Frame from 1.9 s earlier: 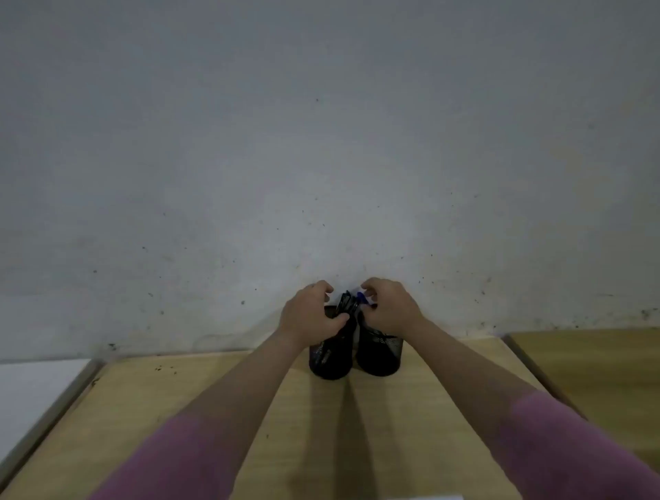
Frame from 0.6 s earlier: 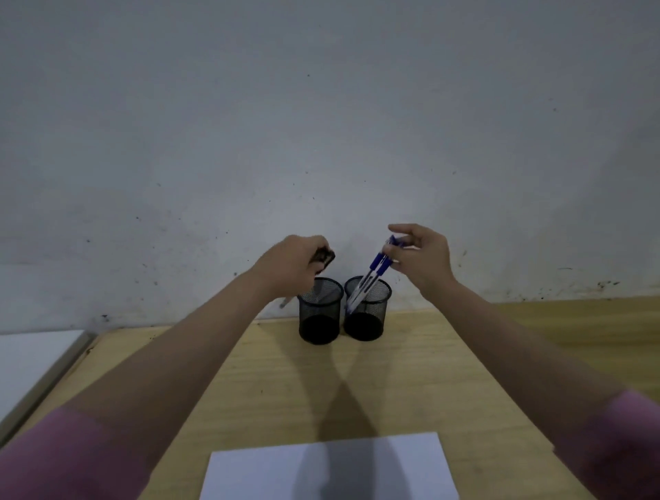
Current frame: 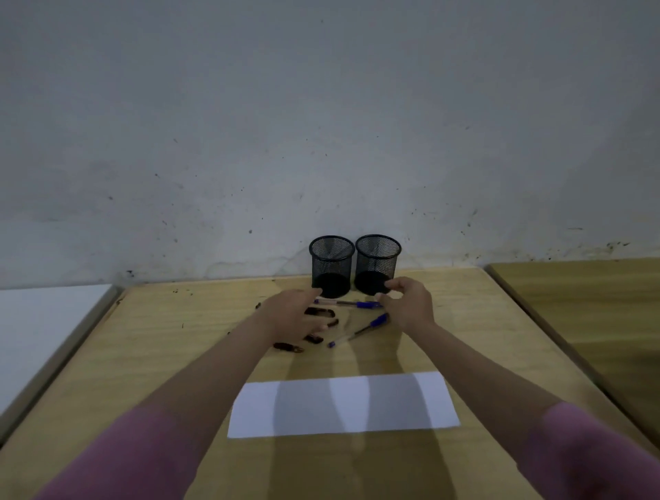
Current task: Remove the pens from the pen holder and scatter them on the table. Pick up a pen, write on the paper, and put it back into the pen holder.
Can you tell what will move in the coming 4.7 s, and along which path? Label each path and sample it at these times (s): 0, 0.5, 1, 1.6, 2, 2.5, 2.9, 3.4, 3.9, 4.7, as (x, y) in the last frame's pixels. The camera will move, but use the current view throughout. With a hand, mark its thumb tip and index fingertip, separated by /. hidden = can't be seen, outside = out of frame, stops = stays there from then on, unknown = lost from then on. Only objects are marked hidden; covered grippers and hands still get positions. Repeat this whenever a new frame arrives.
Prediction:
black gel pen: hidden (287, 337) (288, 326) (317, 286) (353, 295) (428, 269) (330, 353) (322, 360) (324, 360) (294, 369)
left hand: (326, 323)/(321, 286) (259, 331)/(259, 305) (249, 335)/(254, 337) (252, 341)/(249, 326) (312, 330)/(311, 321) (220, 361)/(222, 370) (229, 378)/(231, 352) (256, 410)/(257, 398) (256, 409)/(251, 394) (262, 413)/(249, 397)
right hand: (378, 292)/(386, 285) (308, 335)/(298, 327) (315, 330)/(307, 318) (322, 318)/(325, 313) (323, 306)/(321, 312) (395, 279)/(399, 284) (294, 364)/(294, 369) (289, 371)/(291, 376) (288, 368)/(291, 374) (267, 376)/(278, 386)

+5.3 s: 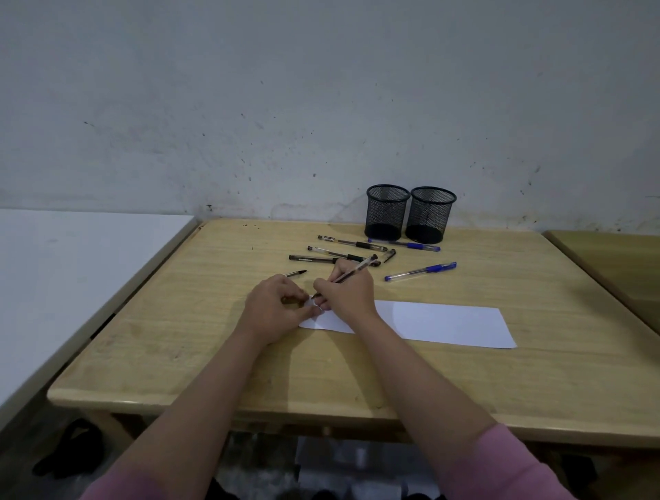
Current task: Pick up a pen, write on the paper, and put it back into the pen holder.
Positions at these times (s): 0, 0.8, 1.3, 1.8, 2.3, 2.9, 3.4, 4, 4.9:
black gel pen: (345, 276) (349, 275) (353, 276) (371, 274) (363, 262) (395, 240) (405, 231) (392, 236) (414, 168)
pen cap with black clip: (296, 273) (296, 273) (296, 273) (296, 273) (296, 276) (341, 244) (361, 242) hidden hidden
left hand: (320, 310)/(310, 299) (321, 309)/(311, 299) (318, 307)/(311, 300) (318, 300)/(306, 294) (296, 275)/(296, 270) (333, 249)/(345, 243) (356, 247)/(363, 240) (377, 241)/(376, 231) (390, 193)/(373, 182)
right hand: (322, 284)/(332, 285) (326, 285)/(336, 284) (331, 284)/(340, 283) (341, 271)/(351, 275) (334, 255)/(340, 266) (373, 231)/(373, 241) (381, 226)/(381, 237) (393, 239)/(395, 225) (424, 155)/(437, 138)

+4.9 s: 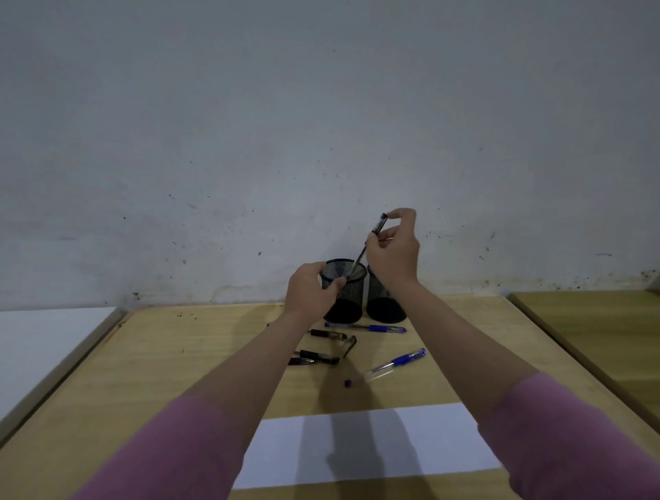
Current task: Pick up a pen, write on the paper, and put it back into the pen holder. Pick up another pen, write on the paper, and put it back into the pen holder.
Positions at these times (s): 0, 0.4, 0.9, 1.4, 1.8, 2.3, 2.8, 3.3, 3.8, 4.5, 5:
black gel pen: (367, 245) (360, 267) (350, 273) stops
black gel pen: (299, 361) (299, 361) (299, 361) (264, 371) (291, 330) (322, 400) (301, 399) (301, 400) (304, 397) (309, 401) (330, 383)
left hand: (344, 276)/(325, 262) (343, 276)/(327, 265) (261, 367)/(254, 348) (248, 394)/(237, 380) (244, 388)/(238, 376) (251, 438)/(250, 419) (260, 444)/(250, 418) (261, 446)/(249, 418) (262, 445)/(251, 419) (261, 448)/(250, 420) (262, 450)/(252, 427)
right hand: (376, 234)/(387, 217) (364, 256)/(370, 248) (329, 346)/(321, 345) (291, 362)/(289, 355) (298, 350)/(302, 348) (288, 393)/(298, 404) (276, 402)/(287, 407) (275, 405)/(287, 409) (281, 403)/(291, 409) (284, 403)/(295, 410) (302, 378)/(314, 385)

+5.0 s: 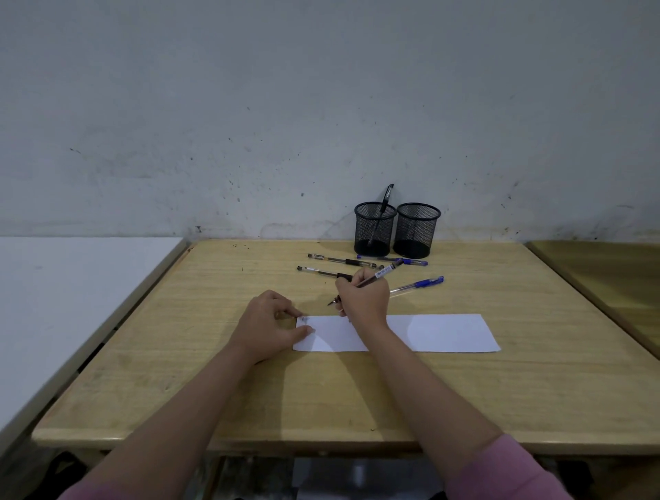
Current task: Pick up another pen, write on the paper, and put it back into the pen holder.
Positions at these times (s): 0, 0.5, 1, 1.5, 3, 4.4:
black gel pen: (367, 281) (412, 256) (452, 256) (457, 250) (582, 308) hidden
pen cap with black clip: hidden hidden (381, 264) (400, 239) hidden hidden
left hand: (313, 331)/(304, 317) (358, 271)/(354, 272) (381, 264)/(385, 261) (399, 233)/(400, 226) (543, 297)/(518, 284) (606, 391)/(599, 362)
right hand: (342, 285)/(353, 287) (376, 250)/(405, 253) (430, 246)/(442, 256) (436, 243)/(441, 243) (576, 287)/(586, 252) outside

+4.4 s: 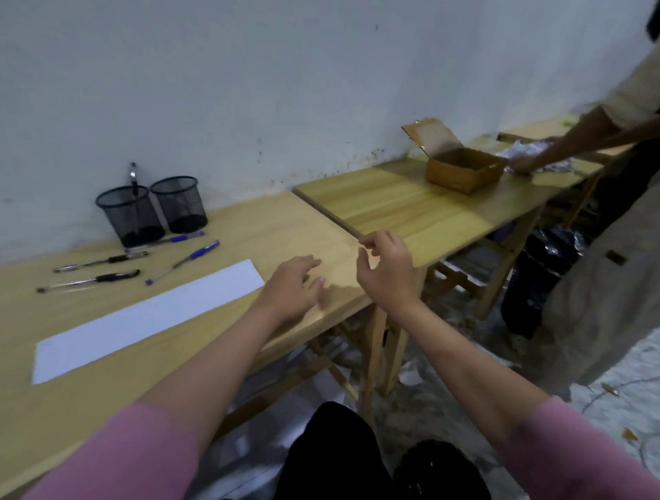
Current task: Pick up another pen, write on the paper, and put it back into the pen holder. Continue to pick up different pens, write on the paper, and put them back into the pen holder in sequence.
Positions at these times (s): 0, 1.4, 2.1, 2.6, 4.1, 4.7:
black gel pen: (90, 280) (69, 270) (75, 248) (55, 242) (83, 282) (74, 294)
pen cap with black clip: hidden hidden hidden (3, 278) outside outside
left hand: (324, 278)/(322, 260) (22, 318)/(15, 320) (71, 282)/(73, 290) (25, 278)/(31, 290) (47, 357)/(47, 339) (61, 354)/(52, 334)
right hand: (363, 252)/(362, 244) (88, 277)/(87, 269) (89, 251)/(91, 259) (89, 243)/(90, 239) (73, 301)/(80, 300) (71, 312)/(80, 309)

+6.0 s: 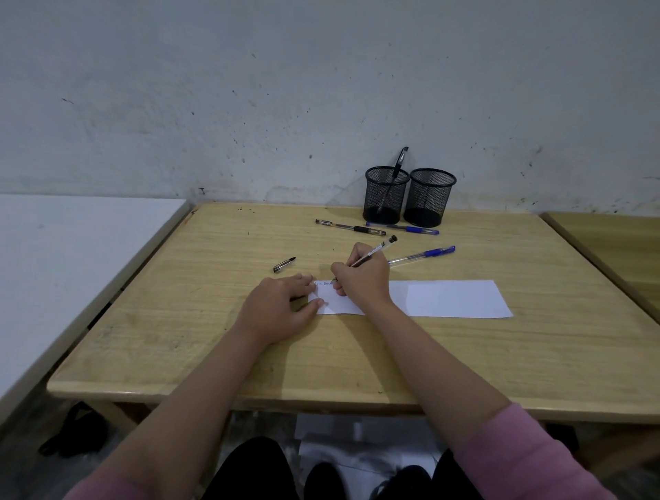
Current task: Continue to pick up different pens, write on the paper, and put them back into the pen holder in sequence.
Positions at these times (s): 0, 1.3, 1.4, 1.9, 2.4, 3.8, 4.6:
black gel pen: (366, 258) (363, 243) (363, 241) (369, 234) (376, 226) (402, 174) (398, 181)
pen cap with black clip: (284, 265) (292, 258) (302, 252) (318, 247) (331, 240) hidden hidden
left hand: (319, 302)/(318, 286) (290, 263)/(290, 260) (298, 257)/(300, 252) (320, 247)/(325, 242) (326, 237)/(333, 237) (388, 174)/(370, 186) (310, 246)/(293, 228)
right hand: (339, 269)/(351, 269) (341, 237)/(339, 241) (344, 235)/(342, 241) (345, 234)/(344, 238) (355, 226)/(354, 247) (414, 162)/(412, 154) (377, 225)/(370, 224)

